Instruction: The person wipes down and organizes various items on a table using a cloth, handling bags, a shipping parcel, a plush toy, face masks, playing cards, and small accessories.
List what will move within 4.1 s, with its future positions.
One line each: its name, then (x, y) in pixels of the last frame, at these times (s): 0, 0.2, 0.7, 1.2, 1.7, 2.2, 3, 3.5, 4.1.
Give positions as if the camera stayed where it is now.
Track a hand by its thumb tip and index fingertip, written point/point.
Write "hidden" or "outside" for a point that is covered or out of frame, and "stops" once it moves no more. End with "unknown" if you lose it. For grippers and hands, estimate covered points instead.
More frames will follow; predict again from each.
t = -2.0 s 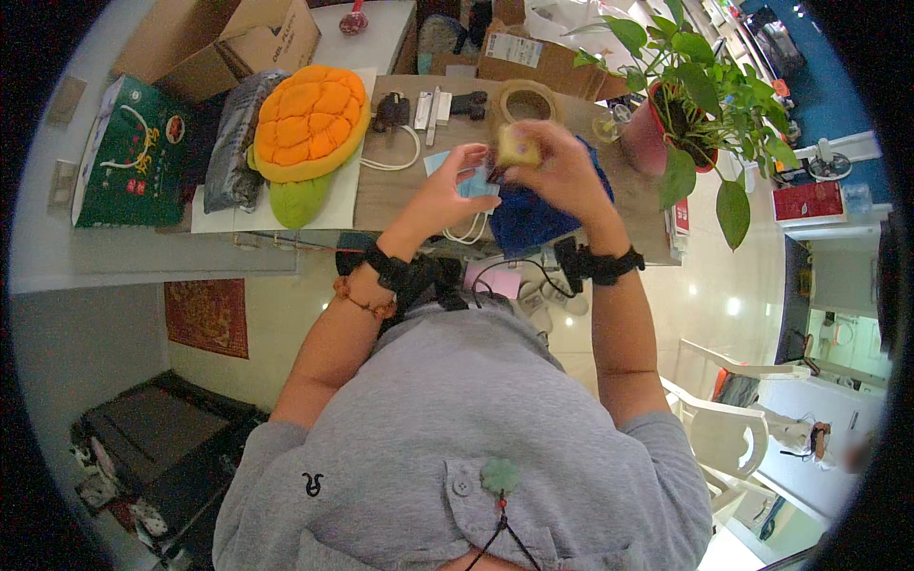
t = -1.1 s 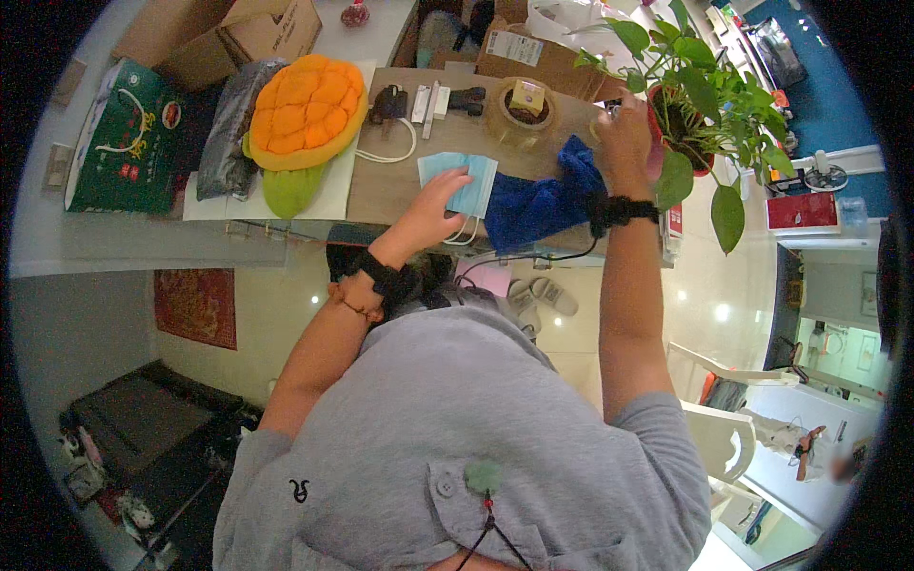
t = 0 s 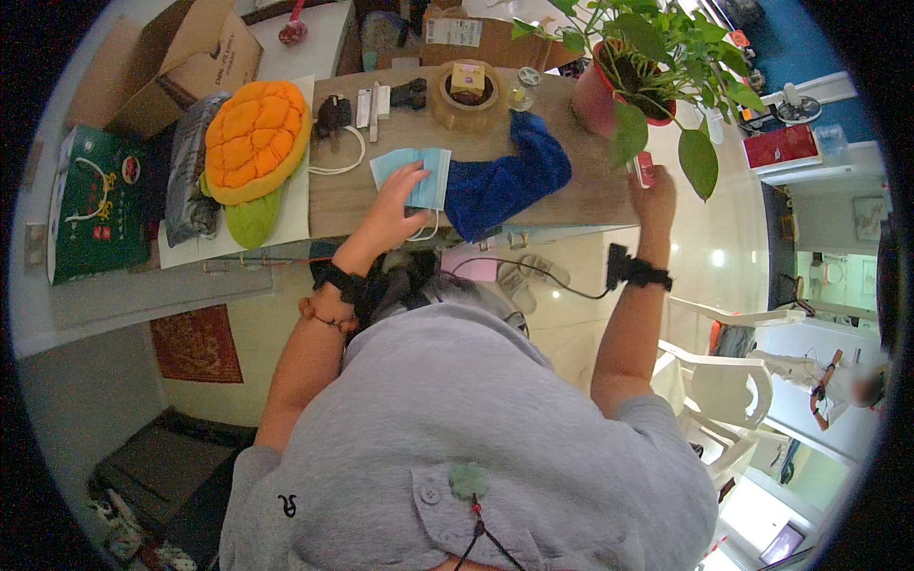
playing cards with clear plastic packet: (643, 170) (646, 171) (644, 181) (443, 139) (404, 151) (413, 161) (413, 157) (404, 158) (406, 146)
light blue face masks: (414, 173) (432, 167) (425, 167) (385, 180) (385, 180) hidden hidden hidden hidden
left hand: (425, 213)/(428, 171) (440, 209)/(446, 166) (432, 203)/(438, 164) (460, 149)/(469, 139) (400, 150)/(404, 138) (402, 155)/(404, 141) (395, 149)/(401, 140) (386, 149)/(398, 139) (407, 162)/(399, 137)
right hand: (623, 172)/(644, 168) (633, 171)/(656, 159) (632, 189)/(651, 172) (468, 161)/(468, 135) (431, 153)/(440, 128) (436, 167)/(438, 154) (436, 155)/(439, 144) (431, 145)/(426, 135) (409, 168)/(409, 139)

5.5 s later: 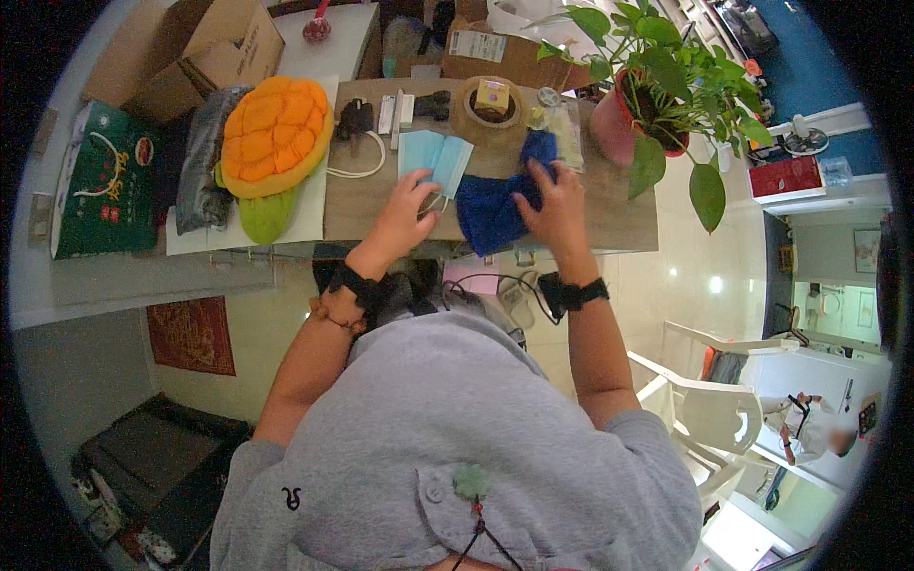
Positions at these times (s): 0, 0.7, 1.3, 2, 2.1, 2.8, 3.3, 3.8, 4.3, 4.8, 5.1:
light blue face masks: (436, 160) (422, 168) (410, 176) (404, 185) stops
dark blue cloth: (503, 203) (527, 210) (485, 190) (497, 205) (493, 201) (483, 223) (480, 222) (487, 223) (492, 228) (491, 236) (535, 251)
left hand: (437, 214)/(437, 190) (424, 209)/(412, 188) (400, 213)/(393, 201) (461, 244)/(469, 210) (474, 248)/(480, 211) (461, 228)/(476, 203) (456, 209)/(481, 187) (464, 208)/(485, 177) (470, 198)/(490, 169) (466, 190)/(487, 161) (473, 220)/(502, 195)
right hand: (540, 179)/(546, 163) (527, 224)/(548, 212) (460, 210)/(458, 178) (487, 219)/(483, 183) (478, 208)/(469, 172) (493, 222)/(488, 188) (499, 226)/(495, 199) (501, 226)/(513, 201) (513, 220)/(522, 197) (520, 229)/(528, 210) (575, 245)/(584, 226)

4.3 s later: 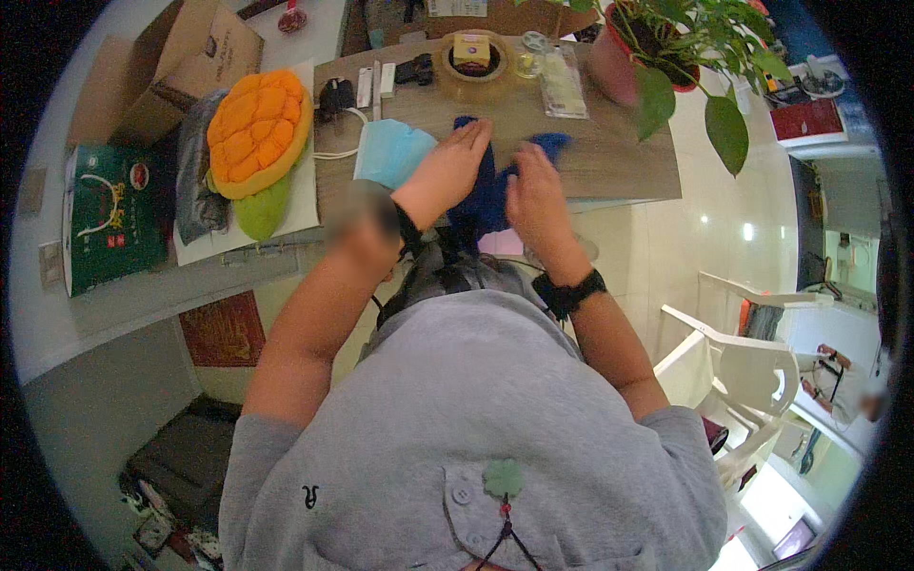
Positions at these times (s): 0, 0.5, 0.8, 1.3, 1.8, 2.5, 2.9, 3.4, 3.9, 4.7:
light blue face masks: (391, 151) (391, 151) (391, 151) (391, 151) (391, 151) (391, 151) (391, 151) (391, 157) (603, 147) (593, 151)
dark blue cloth: (491, 188) (488, 197) (537, 209) (548, 201) (566, 191) (540, 189) (418, 204) (414, 211) (382, 219) (373, 227)
left hand: (468, 159)/(485, 126) (463, 151)/(482, 118) (474, 182)/(501, 152) (511, 179)/(533, 149) (544, 178)/(555, 148) (521, 207)/(530, 193) (362, 204)/(357, 187) (368, 218)/(361, 201) (346, 178)/(340, 168) (341, 215)/(339, 199)
right hand: (516, 178)/(523, 152) (525, 186)/(531, 165) (589, 198)/(597, 176) (587, 175)/(596, 151) (587, 150)/(608, 127) (541, 201)/(537, 173) (483, 177)/(477, 159) (427, 144)/(433, 122) (552, 162)/(569, 139) (401, 251)/(407, 233)

